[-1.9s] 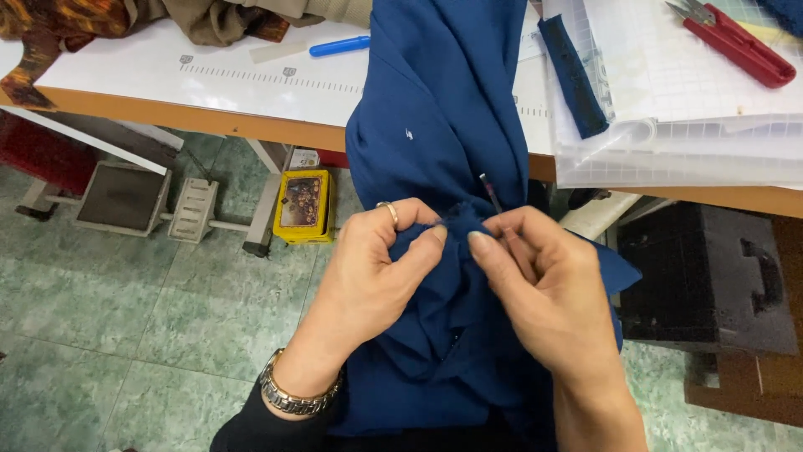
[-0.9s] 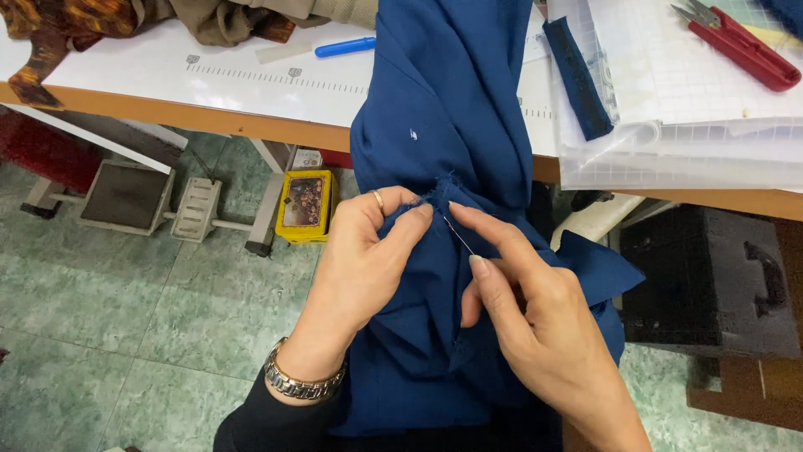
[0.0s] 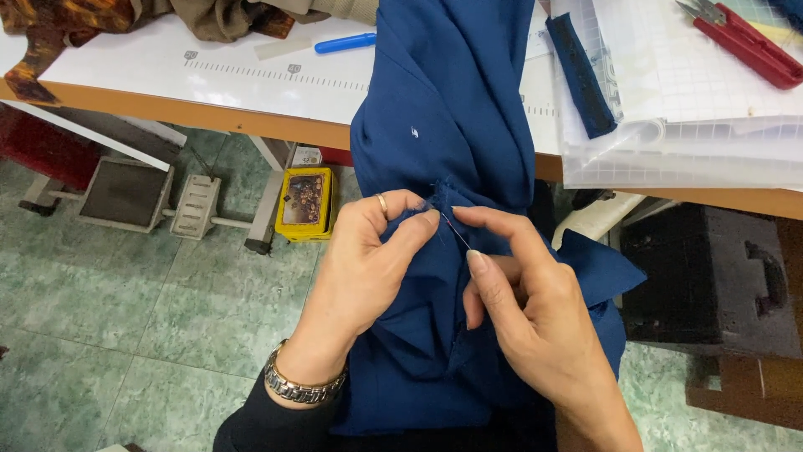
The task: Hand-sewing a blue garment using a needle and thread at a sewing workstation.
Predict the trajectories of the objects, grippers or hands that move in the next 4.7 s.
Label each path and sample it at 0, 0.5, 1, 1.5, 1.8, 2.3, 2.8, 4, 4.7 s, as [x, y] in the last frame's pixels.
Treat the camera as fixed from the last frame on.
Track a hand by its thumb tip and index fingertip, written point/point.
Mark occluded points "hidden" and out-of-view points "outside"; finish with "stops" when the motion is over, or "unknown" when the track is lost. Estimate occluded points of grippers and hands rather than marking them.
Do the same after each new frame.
needle-like seam ripper with brown handle: [470, 250] [473, 249] [509, 234] [521, 231] [515, 235] [484, 260] [475, 261] [472, 252] [514, 238]
left hand: [435, 211]/[430, 242] [442, 219]/[438, 248] [450, 225]/[440, 255] [451, 245]/[448, 234] [468, 240]/[424, 229] [453, 211]/[437, 242] [430, 209]/[423, 245] [438, 225]/[434, 251] [449, 233]/[442, 259]
right hand: [474, 259]/[458, 215] [477, 260]/[460, 228] [479, 252]/[483, 228] [489, 243]/[498, 263] [484, 246]/[494, 263] [494, 269]/[462, 220] [478, 273]/[458, 211] [478, 261]/[458, 229] [478, 252]/[499, 270]

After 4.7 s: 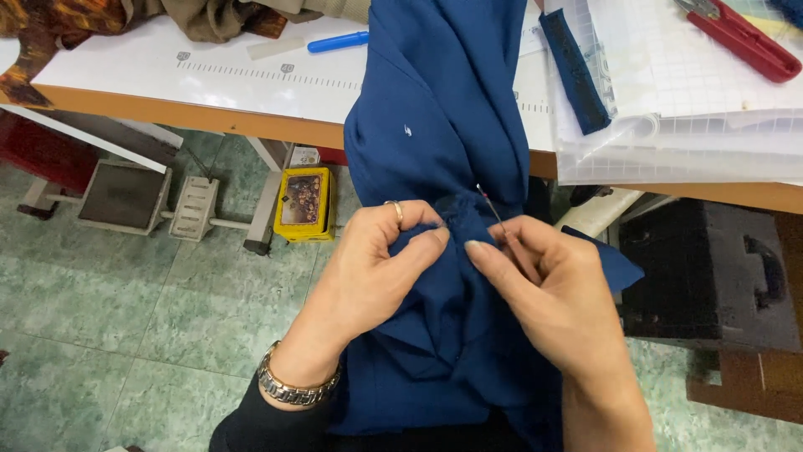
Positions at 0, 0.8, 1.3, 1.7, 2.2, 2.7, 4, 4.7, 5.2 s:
needle-like seam ripper with brown handle: [508, 235] [472, 254] [473, 258] stops
left hand: [443, 231]/[436, 257] [437, 207]/[419, 246] [428, 210]/[422, 243] [430, 216]/[424, 246] [432, 216]/[420, 249] [431, 217]/[413, 251] [431, 217]/[413, 252] [431, 220]/[416, 256] [435, 224]/[420, 258]
right hand: [472, 249]/[494, 267] [479, 266]/[450, 212] [478, 268]/[453, 213] [476, 267]/[452, 216] [478, 268]/[451, 219] [478, 270]/[450, 220] [480, 274]/[450, 222] [480, 276]/[451, 224] [474, 271]/[453, 229]

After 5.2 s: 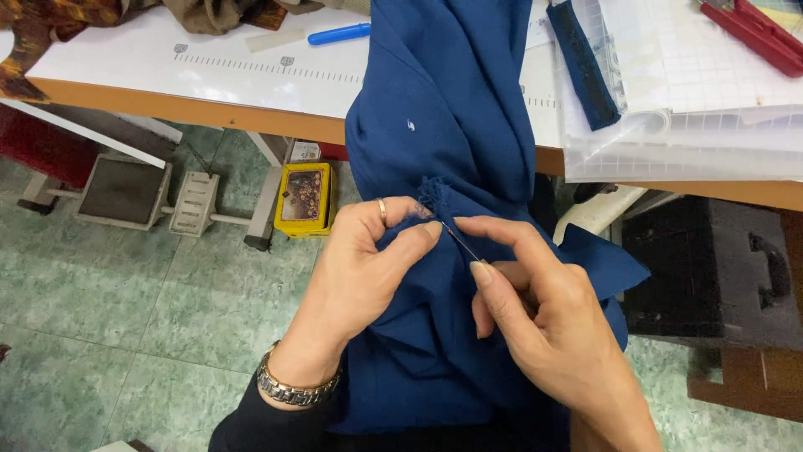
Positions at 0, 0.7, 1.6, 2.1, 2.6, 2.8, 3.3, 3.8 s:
needle-like seam ripper with brown handle: [477, 260] [509, 236] [513, 239] [484, 257] [482, 257] [480, 256] [471, 246] [484, 259]
left hand: [439, 222]/[423, 257] [453, 240]/[442, 267] [467, 234]/[449, 251] [446, 211]/[436, 235] [433, 214]/[438, 238] [438, 216]/[436, 243] [457, 237]/[455, 249] [440, 218]/[441, 238]
right hand: [479, 271]/[457, 227] [482, 250]/[490, 266] [490, 251]/[493, 264] [494, 271]/[461, 217] [491, 270]/[462, 215] [486, 269]/[460, 220] [475, 262]/[469, 240] [489, 270]/[466, 215]

